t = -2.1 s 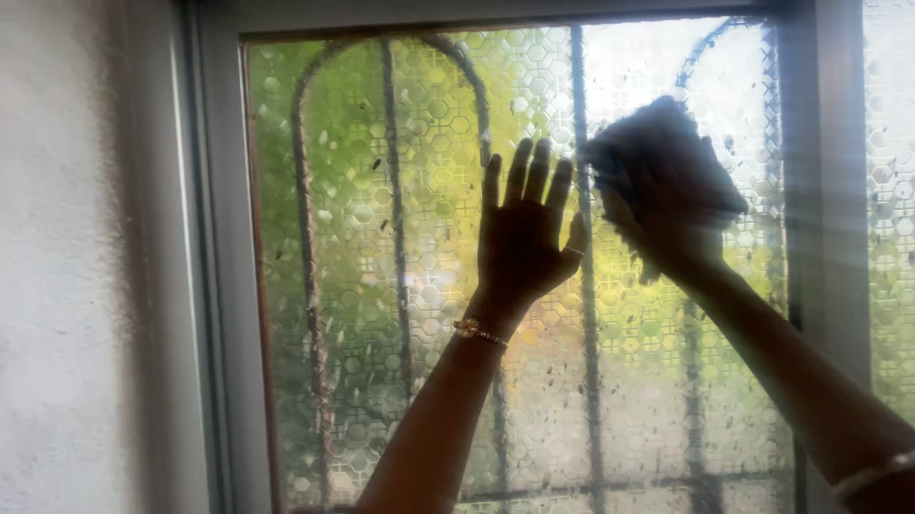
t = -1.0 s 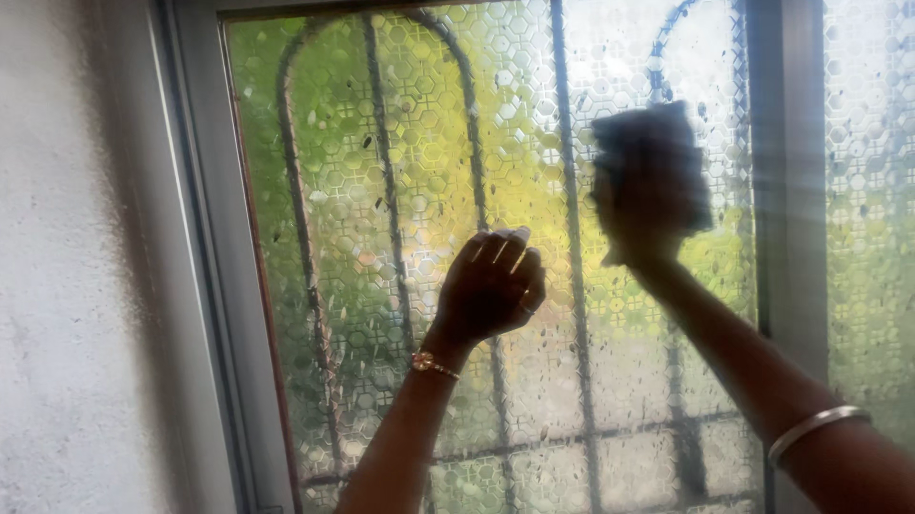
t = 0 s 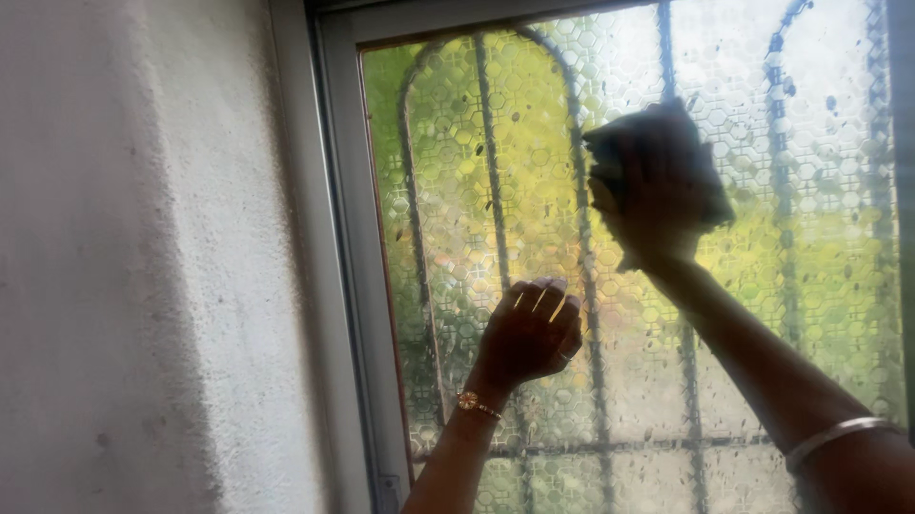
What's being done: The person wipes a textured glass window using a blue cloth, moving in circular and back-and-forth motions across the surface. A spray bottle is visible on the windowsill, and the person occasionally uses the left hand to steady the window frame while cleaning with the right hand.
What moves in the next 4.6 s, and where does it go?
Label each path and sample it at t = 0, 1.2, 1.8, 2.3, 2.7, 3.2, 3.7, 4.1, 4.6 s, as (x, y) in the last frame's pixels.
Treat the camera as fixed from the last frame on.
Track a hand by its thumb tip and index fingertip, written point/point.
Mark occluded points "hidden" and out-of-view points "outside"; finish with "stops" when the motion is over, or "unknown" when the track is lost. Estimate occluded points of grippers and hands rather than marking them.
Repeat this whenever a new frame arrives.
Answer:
blue cleaning cloth: (658, 171) (466, 264) (464, 307) (509, 326) (567, 283) (629, 266) (672, 262) (679, 320) (733, 320)
left hand: (578, 322)/(572, 300) (466, 357)/(417, 325) (481, 407)/(422, 345) (499, 395)/(449, 332) (508, 399)/(465, 328) (509, 397)/(474, 334) (554, 370)/(535, 312) (624, 350)/(598, 285) (691, 355)/(670, 290)
right hand: (592, 197)/(604, 157) (432, 308)/(418, 258) (422, 345)/(412, 299) (470, 359)/(468, 306) (518, 283)/(540, 239) (577, 260)/(609, 222) (616, 275)/(634, 227) (630, 336)/(625, 293) (679, 344)/(685, 292)

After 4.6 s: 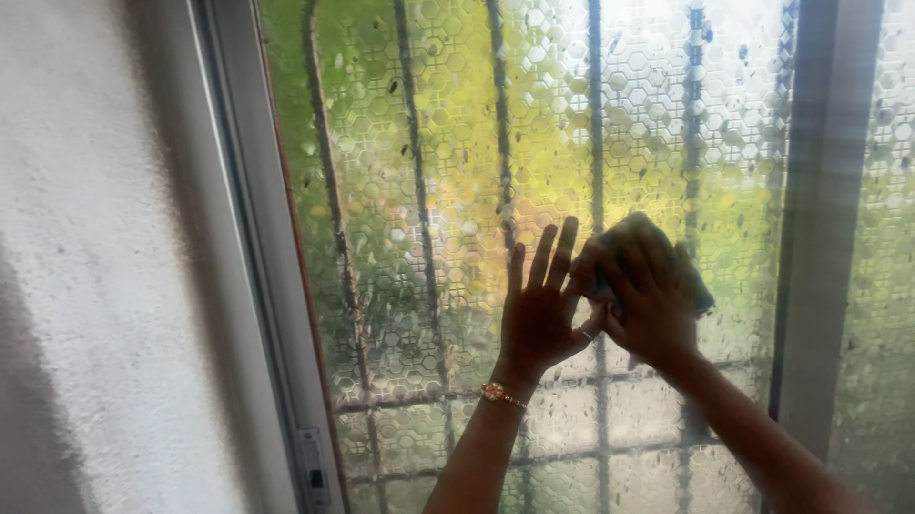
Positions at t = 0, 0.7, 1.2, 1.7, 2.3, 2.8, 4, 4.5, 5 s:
blue cleaning cloth: (643, 268) (739, 289) (698, 295) (632, 322) (540, 324) (473, 365) (478, 360) (500, 365) (526, 346)
left hand: (603, 302)/(586, 240) (638, 312)/(630, 252) (648, 328)/(641, 266) (582, 368)/(578, 313) (498, 371)/(485, 311) (424, 392)/(382, 343) (444, 416)/(396, 354) (439, 402)/(408, 345) (423, 390)/(403, 348)
right hand: (596, 292)/(603, 242) (694, 293)/(731, 245) (649, 311)/(672, 260) (593, 340)/(596, 289) (504, 353)/(485, 310) (433, 396)/(420, 346) (443, 392)/(432, 344) (476, 395)/(465, 346) (499, 375)/(501, 332)

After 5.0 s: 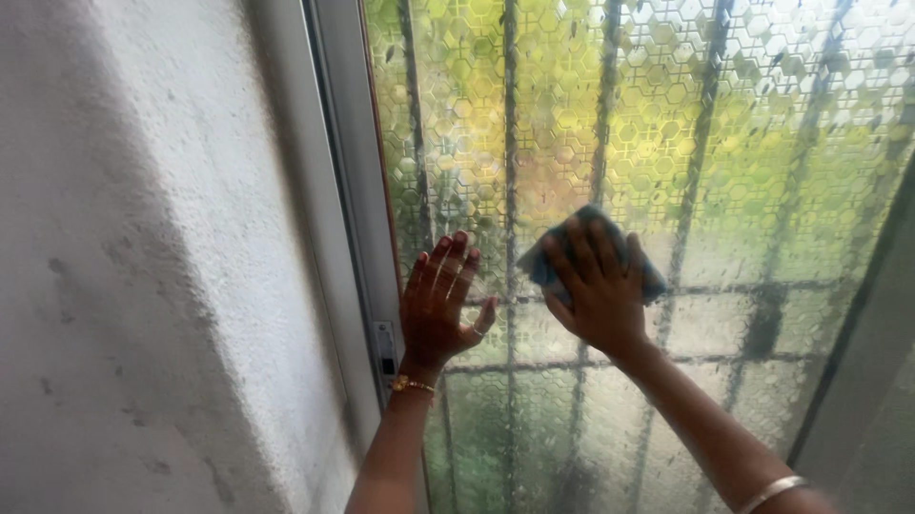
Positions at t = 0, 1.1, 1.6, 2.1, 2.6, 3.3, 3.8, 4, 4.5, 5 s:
blue cleaning cloth: (592, 257) (757, 252) (832, 216) (804, 217) (792, 227) (751, 286) (733, 296) (772, 266) (741, 255) (710, 264)
left hand: (491, 295)/(474, 251) (699, 287)/(696, 240) (695, 283)/(693, 239) (697, 292)/(694, 246) (700, 295)/(692, 246) (686, 285)/(673, 246) (653, 280)/(655, 251) (647, 282)/(657, 256) (593, 342)/(597, 310) (571, 358)/(558, 319)
right hand: (559, 286)/(568, 241) (701, 271)/(726, 221) (774, 236)/(826, 188) (739, 243)/(788, 188) (732, 249)/(760, 198) (693, 309)/(706, 261) (684, 320)/(685, 275) (716, 283)/(729, 236) (686, 266)/(703, 222) (655, 275)/(682, 229)

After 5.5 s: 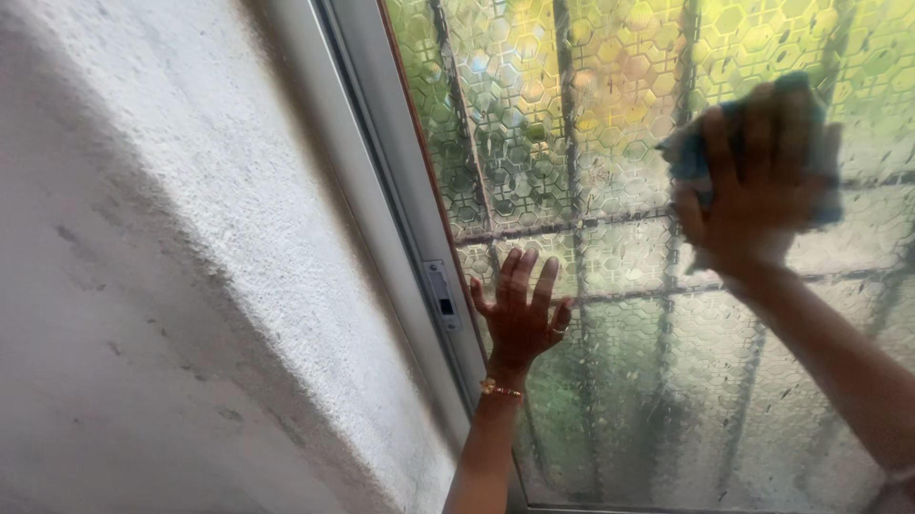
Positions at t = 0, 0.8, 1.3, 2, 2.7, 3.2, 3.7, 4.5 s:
blue cleaning cloth: (753, 160) (609, 263) (537, 254) (531, 304) (564, 268) (613, 242) (674, 216) (750, 296)
left hand: (576, 298)/(558, 261) (570, 328)/(538, 291) (525, 353)/(473, 319) (518, 358)/(499, 320) (577, 311)/(556, 270) (627, 287)/(613, 244) (686, 272)/(678, 226) (765, 321)/(771, 272)
right hand: (676, 194)/(700, 127) (560, 281)/(559, 231) (494, 289)/(483, 244) (511, 317)/(505, 281) (574, 323)/(586, 279) (637, 300)/(641, 259) (696, 290)/(707, 248) (757, 340)/(773, 299)

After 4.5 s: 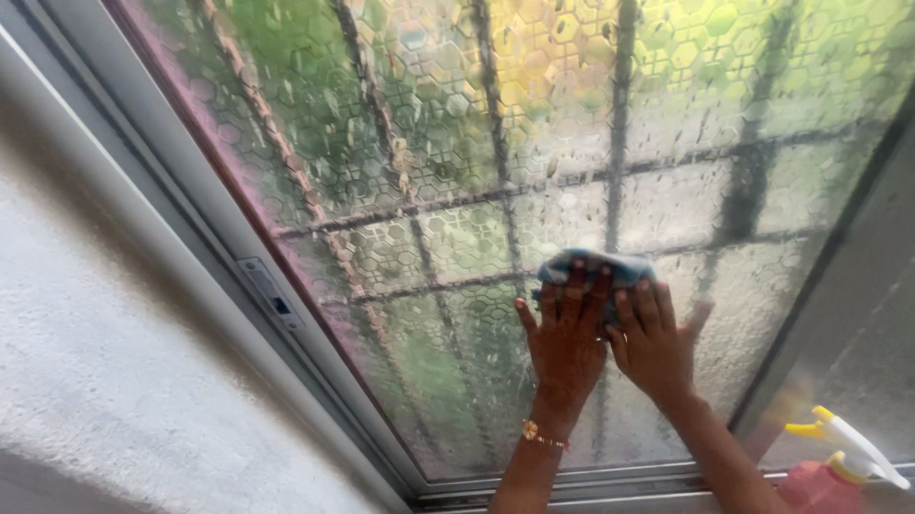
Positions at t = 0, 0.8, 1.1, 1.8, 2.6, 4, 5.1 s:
blue cleaning cloth: (598, 278) (713, 194) (718, 263) (759, 249) (668, 273) (514, 242) (407, 280)
left hand: (606, 303)/(605, 257) (713, 259)/(717, 200) (730, 295)/(740, 236) (769, 289)/(773, 237) (635, 306)/(647, 266) (510, 299)/(485, 263) (406, 331)/(377, 300)
right hand: (609, 319)/(620, 280) (718, 267)/(742, 223) (723, 307)/(751, 264) (742, 308)/(778, 267) (681, 309)/(686, 269) (519, 292)/(519, 259) (405, 325)/(401, 293)

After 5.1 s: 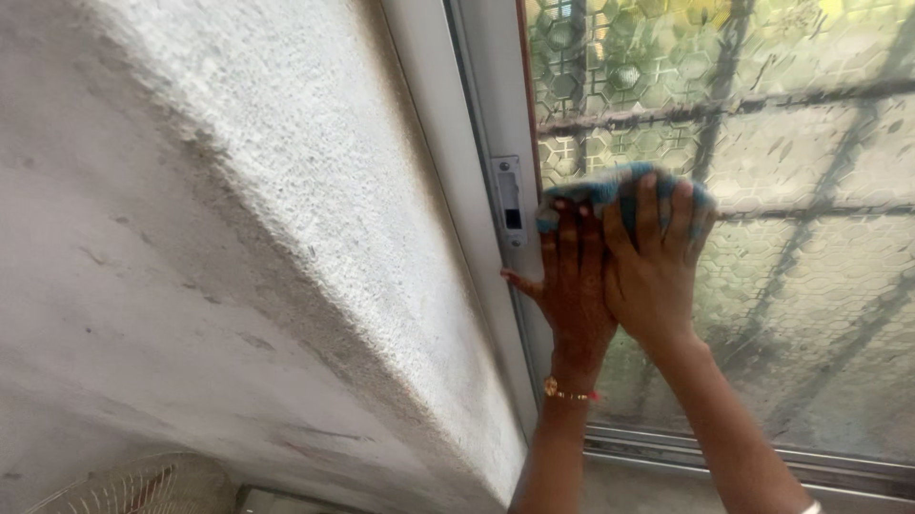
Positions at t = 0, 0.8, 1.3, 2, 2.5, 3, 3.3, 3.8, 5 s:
blue cleaning cloth: (626, 203) (679, 216) (748, 222) (851, 238) outside outside outside outside (841, 307)
left hand: (616, 262)/(586, 223) (659, 269)/(643, 230) (711, 282)/(704, 244) (812, 287)/(810, 251) (877, 287)/(883, 250) outside outside outside (804, 328)/(809, 301)
right hand: (613, 255)/(613, 217) (669, 265)/(678, 227) (721, 277)/(734, 239) (812, 283)/(847, 241) (878, 279)/outside outside outside outside (806, 330)/(861, 299)

